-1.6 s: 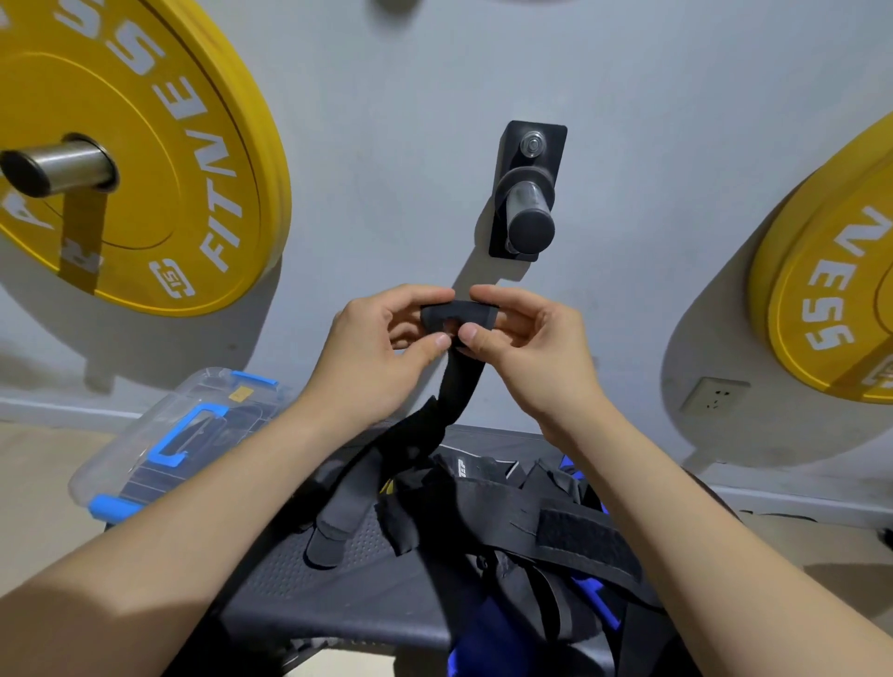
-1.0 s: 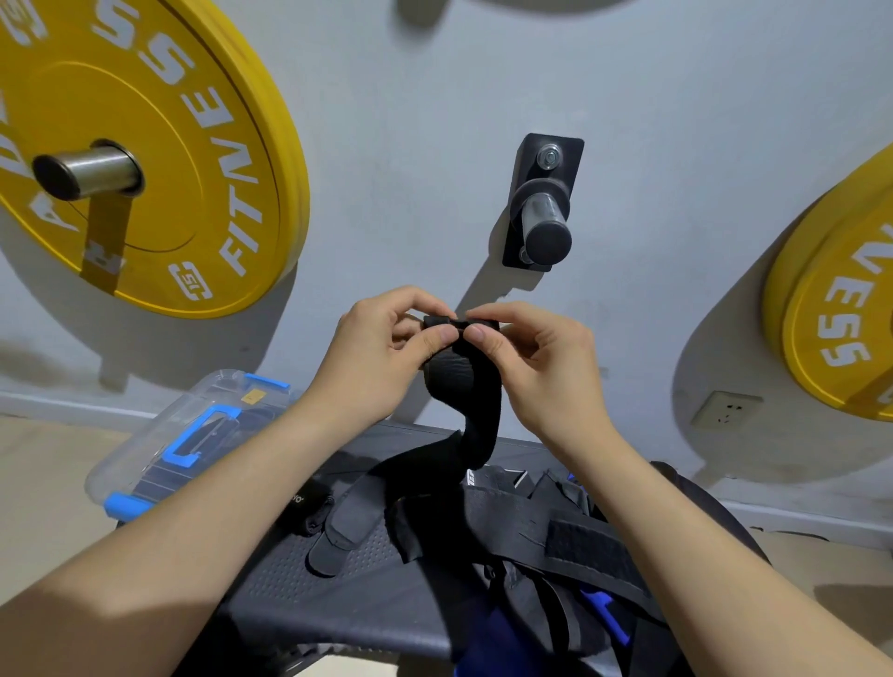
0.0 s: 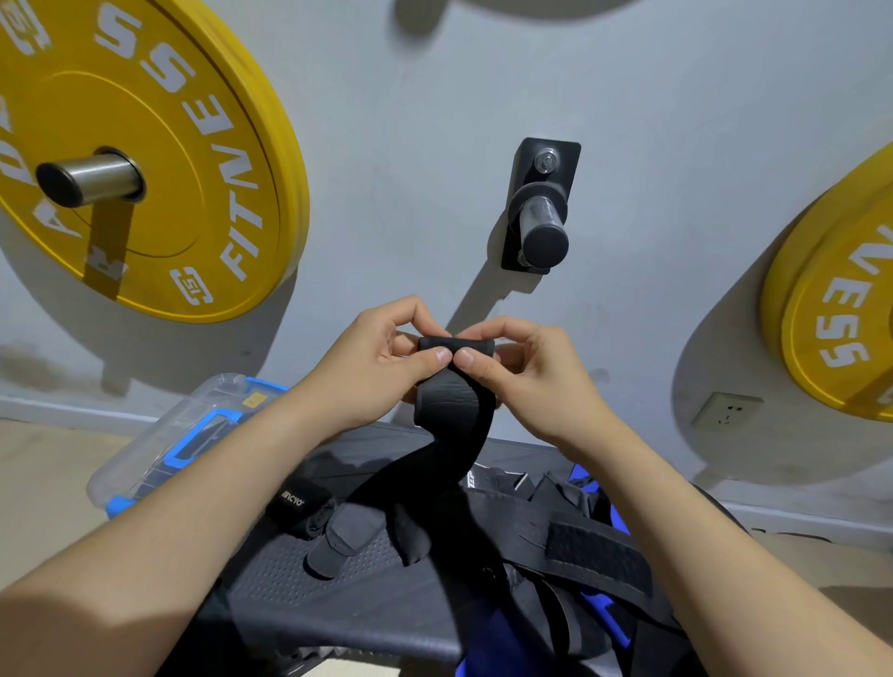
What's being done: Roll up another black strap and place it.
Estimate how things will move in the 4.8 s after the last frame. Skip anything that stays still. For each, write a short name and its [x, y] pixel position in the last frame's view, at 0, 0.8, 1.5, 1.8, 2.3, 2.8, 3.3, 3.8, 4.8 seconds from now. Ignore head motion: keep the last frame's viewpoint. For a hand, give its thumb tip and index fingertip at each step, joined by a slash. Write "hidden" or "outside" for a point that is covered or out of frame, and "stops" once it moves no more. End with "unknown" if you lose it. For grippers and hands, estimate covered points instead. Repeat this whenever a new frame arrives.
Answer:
black wrist strap: [453, 412] [433, 422] [411, 451] [413, 430] [422, 404] [410, 399] [412, 385] [411, 377] [418, 378]
left hand: [438, 353]/[434, 349] [430, 331]/[432, 324] [404, 314]/[419, 313] [414, 315]/[426, 339] [422, 316]/[430, 321] [410, 302]/[418, 323] [406, 291]/[413, 326] [412, 315]/[418, 318] [405, 331]/[417, 316]
right hand: [463, 355]/[462, 345] [455, 334]/[443, 314] [425, 321]/[425, 315] [422, 333]/[427, 326] [438, 318]/[433, 319] [426, 323]/[426, 315] [430, 318]/[423, 314] [434, 312]/[429, 323] [437, 328]/[429, 320]

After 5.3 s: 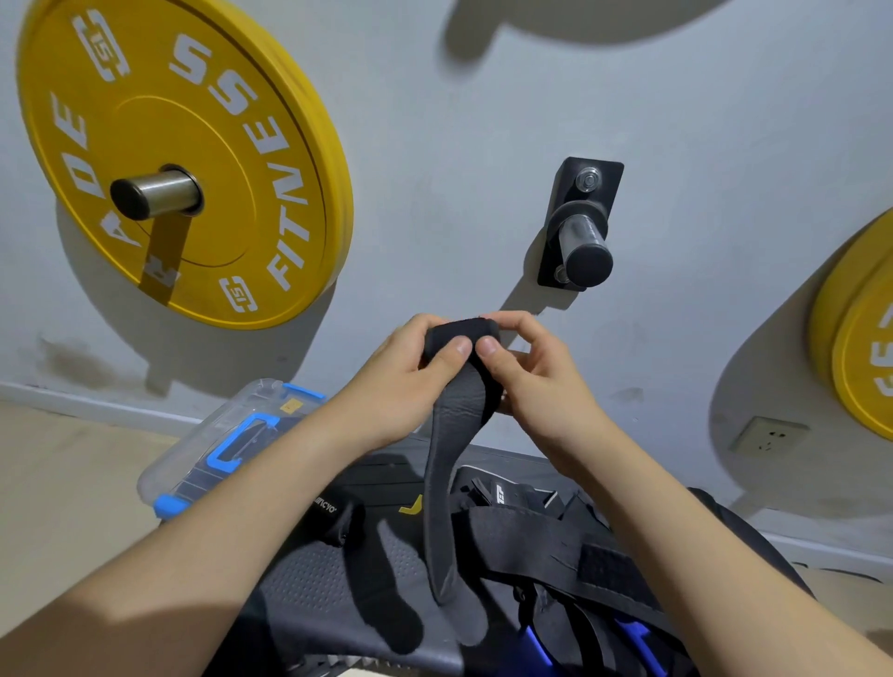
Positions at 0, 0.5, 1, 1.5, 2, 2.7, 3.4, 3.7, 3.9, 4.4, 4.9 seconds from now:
black wrist strap: [460, 388] [463, 392] [480, 389] [491, 344] [484, 357] [496, 344] [472, 344] [474, 359] [477, 348] [474, 356] [445, 379]
left hand: [462, 336]/[462, 332] [457, 331]/[462, 339] [438, 364]/[437, 343] [479, 390]/[481, 365] [495, 406]/[472, 333] [514, 400]/[487, 338] [470, 347]/[450, 354] [477, 376]/[461, 326] [479, 352]/[468, 371] [492, 367]/[464, 320] [460, 383]/[455, 347]
right hand: [482, 342]/[475, 330] [476, 350]/[475, 337] [491, 346]/[480, 349] [506, 345]/[491, 351] [497, 338]/[495, 360] [509, 333]/[494, 325] [484, 359]/[473, 351] [490, 356]/[486, 361] [492, 355]/[496, 356] [485, 345]/[485, 348] [458, 363]/[469, 379]

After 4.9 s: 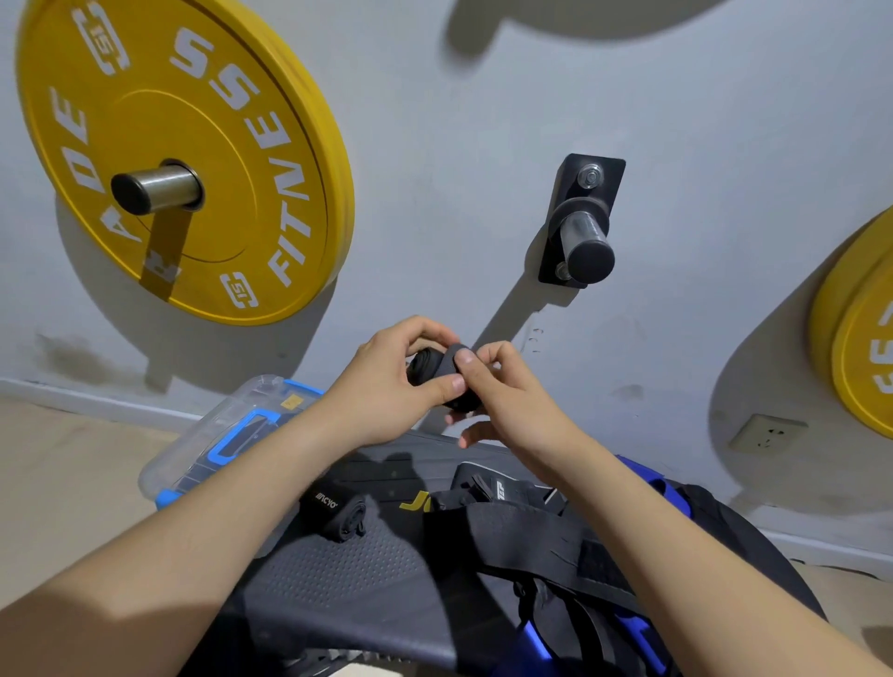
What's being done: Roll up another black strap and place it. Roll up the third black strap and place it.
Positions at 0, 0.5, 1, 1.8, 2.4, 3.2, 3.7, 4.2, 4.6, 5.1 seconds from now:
black wrist strap: [446, 374] [410, 385] [369, 457] [360, 471] [353, 482] [353, 482] [353, 482] [353, 482] [353, 482] hidden
black strap with yellow XUEYING label: [565, 553] [565, 553] [565, 553] [565, 553] [561, 543] [692, 551] [658, 504] [614, 494] [549, 538] [542, 672]
left hand: [461, 378]/[457, 343] [416, 417]/[409, 359] [342, 467]/[349, 435] [359, 466]/[360, 463] [500, 552]/[505, 507] [634, 547]/[619, 515] [604, 477]/[614, 474] [579, 455]/[612, 436] [523, 506]/[518, 527] [485, 594]/[511, 557]
right hand: [459, 359]/[470, 375] [403, 388]/[432, 376] [380, 470]/[393, 463] [385, 458]/[383, 468] [594, 565]/[592, 527] [623, 479]/[632, 468] [660, 584]/[657, 552] [636, 577]/[601, 531] [580, 475]/[603, 491] [520, 533]/[505, 482]

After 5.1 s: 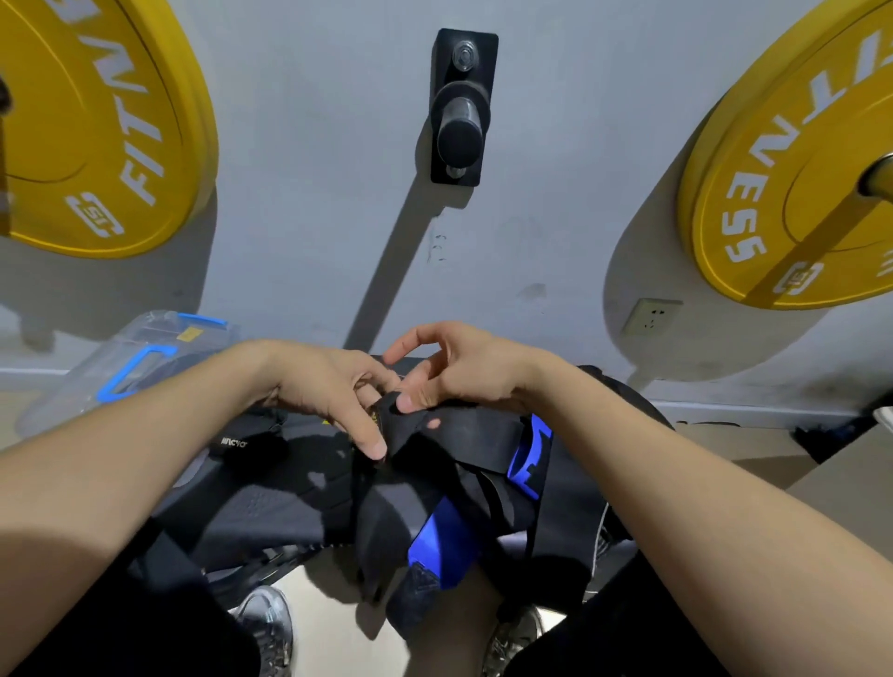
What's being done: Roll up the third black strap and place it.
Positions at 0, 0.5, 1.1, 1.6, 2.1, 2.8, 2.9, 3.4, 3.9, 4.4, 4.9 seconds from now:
black strap with yellow XUEYING label: [391, 489] [352, 486] [331, 458] [400, 442] [394, 431] [348, 435] [340, 428] [277, 428] [265, 441] stops
black strap with yellow XUEYING label: [481, 440] [476, 484] [498, 392] [515, 366] [474, 370] [435, 284] [427, 288] [366, 315] [366, 331] [369, 333] [356, 314]
left hand: [377, 462]/[403, 431] [361, 362]/[354, 365] [387, 361]/[400, 377] [496, 343]/[489, 339] [451, 307]/[439, 323] [357, 303]/[355, 306] [359, 292]/[359, 300] [316, 281]/[339, 269] [355, 316]/[352, 326] [350, 313]/[344, 329] [340, 292]/[335, 318]
right hand: [409, 410]/[397, 370] [451, 457]/[461, 407] [481, 329]/[482, 328] [499, 277]/[490, 273] [462, 324]/[460, 355] [435, 249]/[425, 234] [429, 253]/[418, 246] [375, 297]/[363, 260] [358, 284]/[360, 266] [373, 293]/[444, 294] [419, 258]/[415, 260]

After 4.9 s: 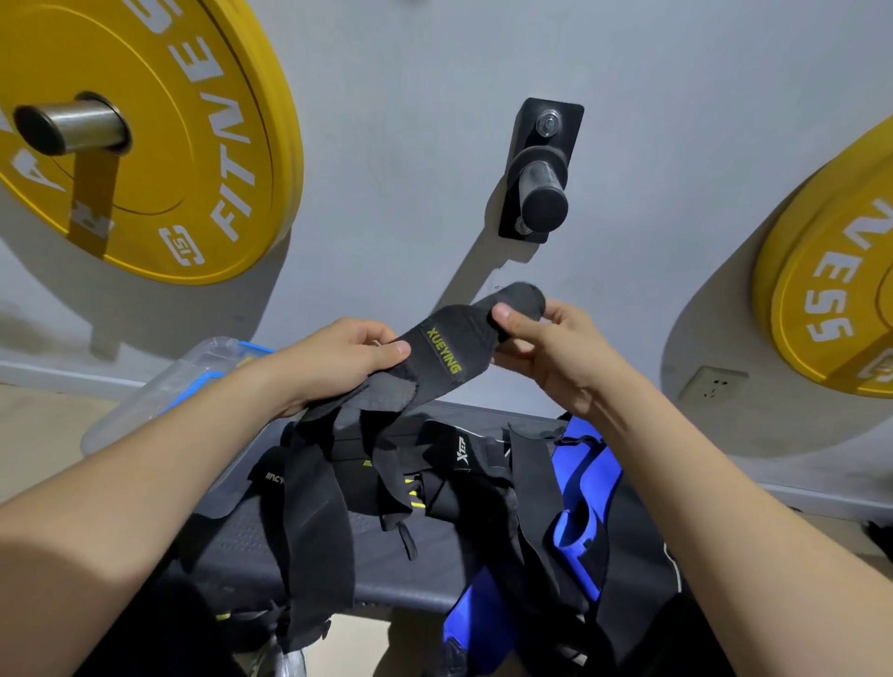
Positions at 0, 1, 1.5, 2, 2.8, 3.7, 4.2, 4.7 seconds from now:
black strap with yellow XUEYING label: [314, 496] [339, 498] [369, 455] [356, 450] [370, 436] [446, 447] [462, 517] outside
black strap with yellow XUEYING label: [426, 370] [472, 371] [424, 398] [449, 309] [430, 275] [378, 408] [384, 440] outside
left hand: [409, 344]/[400, 369] [430, 410]/[418, 428] [403, 299]/[419, 316] [395, 316]/[405, 323] [399, 304]/[400, 285] [365, 310]/[417, 218] [386, 386]/[426, 362] [373, 463]/[360, 520]
right hand: [493, 318]/[487, 319] [532, 294]/[516, 287] [425, 419]/[417, 419] [441, 318]/[436, 301] [409, 305]/[406, 285] [440, 293]/[454, 301] [461, 419]/[460, 347] [464, 491]/[453, 388]

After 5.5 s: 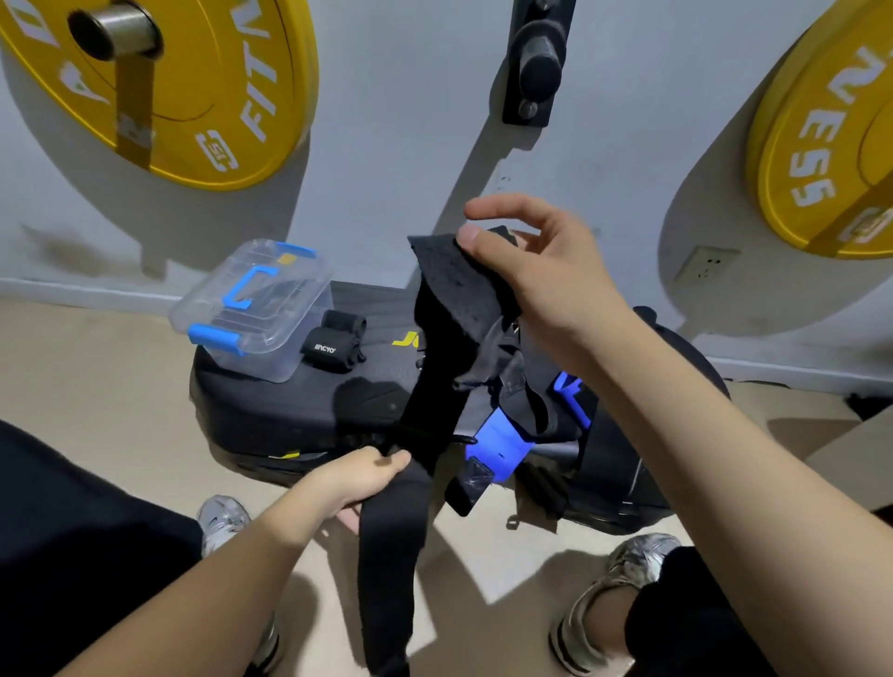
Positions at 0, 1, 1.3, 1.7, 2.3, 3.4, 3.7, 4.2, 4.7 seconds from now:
black strap with yellow XUEYING label: [426, 419] [416, 373] [419, 344] [420, 330] [412, 326] [401, 328] stops
left hand: [406, 454]/[395, 491] [427, 305]/[424, 274] [413, 268]/[419, 265] [418, 252]/[423, 250] [404, 269]/[421, 254] [395, 269]/[393, 247] [393, 255]/[383, 269] [396, 252]/[396, 277] [398, 260]/[407, 282]
right hand: [465, 238]/[467, 217] [434, 285]/[437, 286] [437, 264]/[439, 277] [439, 262]/[435, 245] [437, 268]/[436, 262] [412, 272]/[408, 262] [409, 276]/[413, 266] [411, 274]/[412, 264] [407, 279]/[411, 272]

